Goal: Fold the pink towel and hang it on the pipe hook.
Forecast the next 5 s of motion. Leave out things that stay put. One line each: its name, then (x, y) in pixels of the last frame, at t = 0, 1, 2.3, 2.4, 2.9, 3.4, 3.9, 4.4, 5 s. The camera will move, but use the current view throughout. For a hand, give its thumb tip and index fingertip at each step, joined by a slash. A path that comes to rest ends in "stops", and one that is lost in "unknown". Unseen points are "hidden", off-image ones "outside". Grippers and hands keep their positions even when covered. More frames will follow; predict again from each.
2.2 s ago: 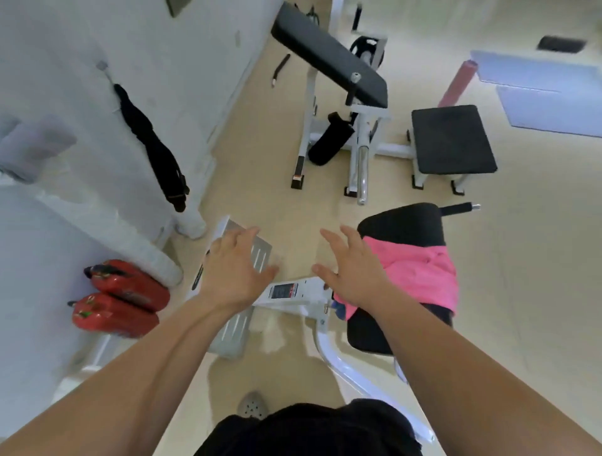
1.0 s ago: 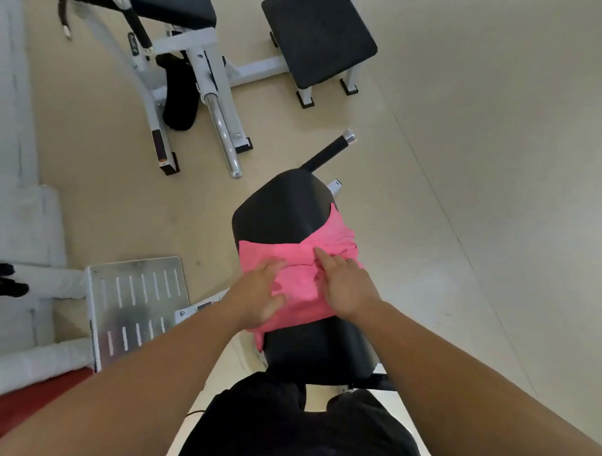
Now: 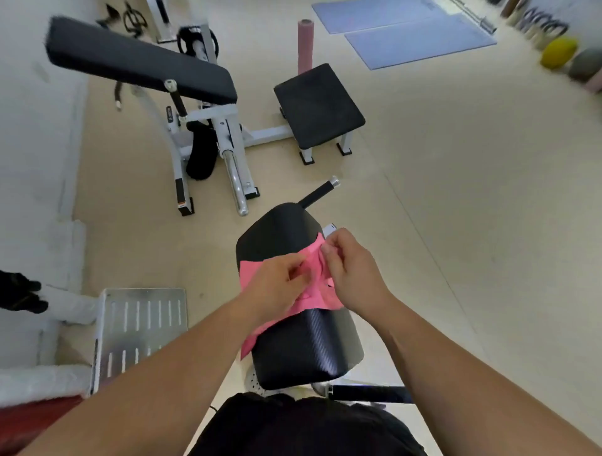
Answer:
pink towel: (312, 280) outside outside outside outside outside outside outside outside
left hand: (309, 270)/(300, 283) outside outside outside outside outside outside outside outside
right hand: (327, 246)/(327, 254) (124, 435)/outside outside outside outside outside outside outside outside

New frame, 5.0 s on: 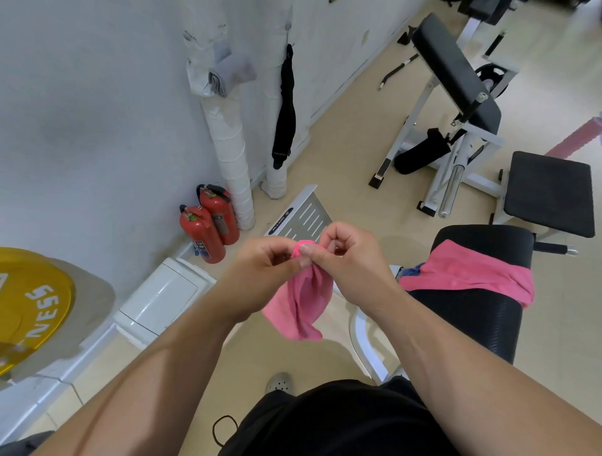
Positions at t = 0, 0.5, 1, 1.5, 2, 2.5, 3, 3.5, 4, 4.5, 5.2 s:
pink towel: (301, 299) (289, 255) (300, 233) (306, 221) (325, 251) (314, 275) (330, 293) (315, 239) (339, 242) (336, 228) (305, 222)
left hand: (304, 258)/(310, 259) (230, 198)/(244, 201) (218, 177)/(223, 187) (230, 169)/(246, 177) (302, 214)/(310, 226) (309, 223)/(327, 231) (325, 241)/(344, 242) (285, 211)/(300, 216) (322, 204)/(360, 166) (336, 186)/(379, 186) (242, 193)/(267, 158)
right hand: (302, 244)/(320, 255) (328, 288)/(351, 278) (382, 204)/(387, 209) (397, 209)/(397, 207) (347, 226)/(342, 219) (341, 250)/(318, 227) (323, 243)/(331, 242) (356, 226)/(365, 229) (374, 175)/(393, 162) (379, 234)/(378, 221) (360, 269)/(350, 258)

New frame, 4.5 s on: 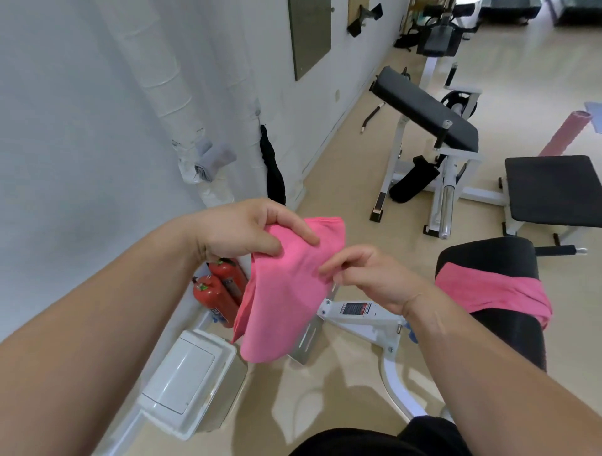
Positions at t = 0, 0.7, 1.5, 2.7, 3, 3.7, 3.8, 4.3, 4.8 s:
pink towel: (287, 287) (278, 281) (308, 325) (269, 296) (240, 274) (238, 125) (239, 118) (213, 86) (201, 49)
left hand: (278, 251)/(315, 243) (218, 266)/(234, 234) (308, 324)/(312, 293) (240, 281)/(214, 254) (207, 263)/(202, 246) (233, 143)/(225, 126) (234, 133)/(222, 121) (197, 93)/(186, 66) (203, 69)/(191, 46)
right hand: (330, 283)/(320, 274) (339, 315)/(326, 306) (311, 301)/(305, 278) (306, 257)/(302, 231) (277, 257)/(257, 262) (254, 137)/(242, 120) (253, 126)/(245, 114) (228, 83)/(224, 65) (216, 62)/(214, 46)

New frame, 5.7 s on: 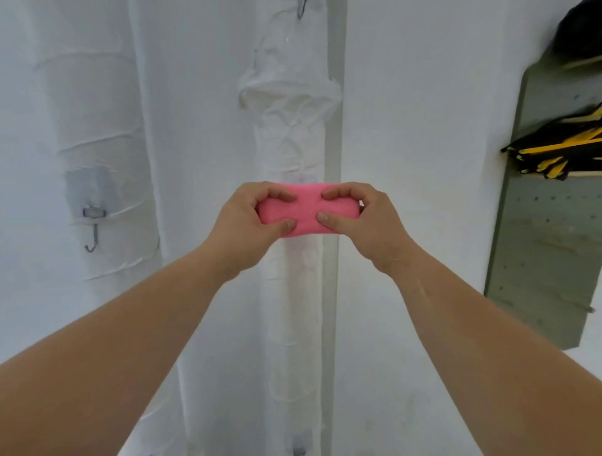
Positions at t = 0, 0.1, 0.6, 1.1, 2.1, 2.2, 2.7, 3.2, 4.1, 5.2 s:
pink towel: (307, 208) (307, 198) (300, 212) (301, 212) (303, 210) (305, 211) (293, 215) (293, 215) hidden hidden
left hand: (292, 226)/(293, 199) (292, 216)/(294, 190) (289, 231)/(285, 209) (287, 218)/(287, 185) (291, 220)/(282, 181) (287, 221)/(277, 180) (213, 275)/(214, 224) (44, 428)/(88, 350) unknown
right hand: (318, 218)/(325, 198) (317, 209)/(324, 189) (312, 227)/(319, 207) (316, 206)/(316, 176) (319, 207)/(327, 173) (326, 206)/(334, 171) (270, 264)/(280, 221) (46, 436)/(115, 374) unknown

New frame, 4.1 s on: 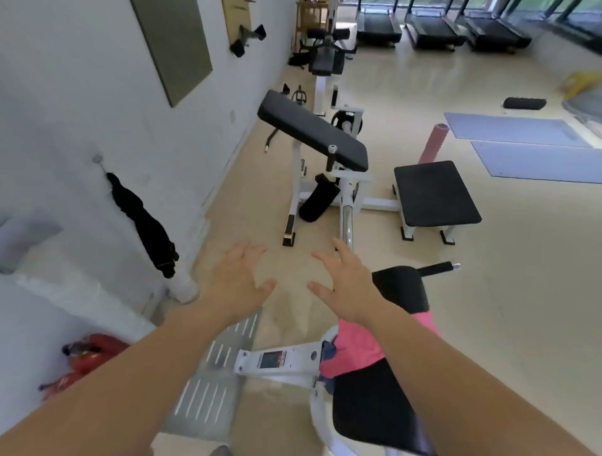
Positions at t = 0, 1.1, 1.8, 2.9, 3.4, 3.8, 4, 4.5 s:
pink towel: (362, 346) (393, 332) (401, 323) (377, 369) outside outside (32, 431) (55, 359)
left hand: (275, 277)/(264, 245) (386, 323)/(388, 310) (393, 315)/(389, 316) (206, 364)/(213, 358) (168, 399)/(156, 408) (65, 438)/(78, 438) (51, 408)/(41, 433) (60, 297)/(72, 305)
right hand: (310, 280)/(314, 250) (416, 331)/(416, 326) (416, 320)/(411, 326) (402, 317)/(412, 337) (161, 399)/(155, 399) (121, 354)/(118, 358) (107, 333)/(109, 340) (84, 306)/(68, 306)

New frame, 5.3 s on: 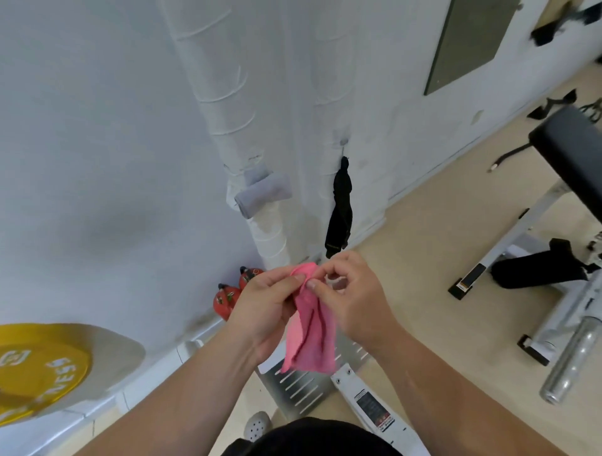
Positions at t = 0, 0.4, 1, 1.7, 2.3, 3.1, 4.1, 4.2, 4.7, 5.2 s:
pink towel: (310, 324) (308, 308) (317, 312) (303, 277) (325, 264) (356, 250) (352, 312) (354, 315) (347, 322) (361, 308)
left hand: (303, 280)/(315, 272) (299, 268)/(316, 265) (320, 267)/(331, 255) (250, 204)/(264, 213) (254, 223)/(249, 225) (272, 201)/(284, 208) (342, 258)/(365, 256) (346, 258)/(371, 257) (342, 254)/(366, 266) (342, 254)/(361, 263)
right hand: (309, 283)/(314, 283) (312, 268)/(314, 270) (319, 255)/(320, 263) (344, 304)/(369, 303) (401, 244)/(403, 253) (441, 218)/(446, 226) (352, 269)/(348, 264) (355, 267)/(352, 261) (352, 269)/(346, 269) (356, 265)/(368, 256)

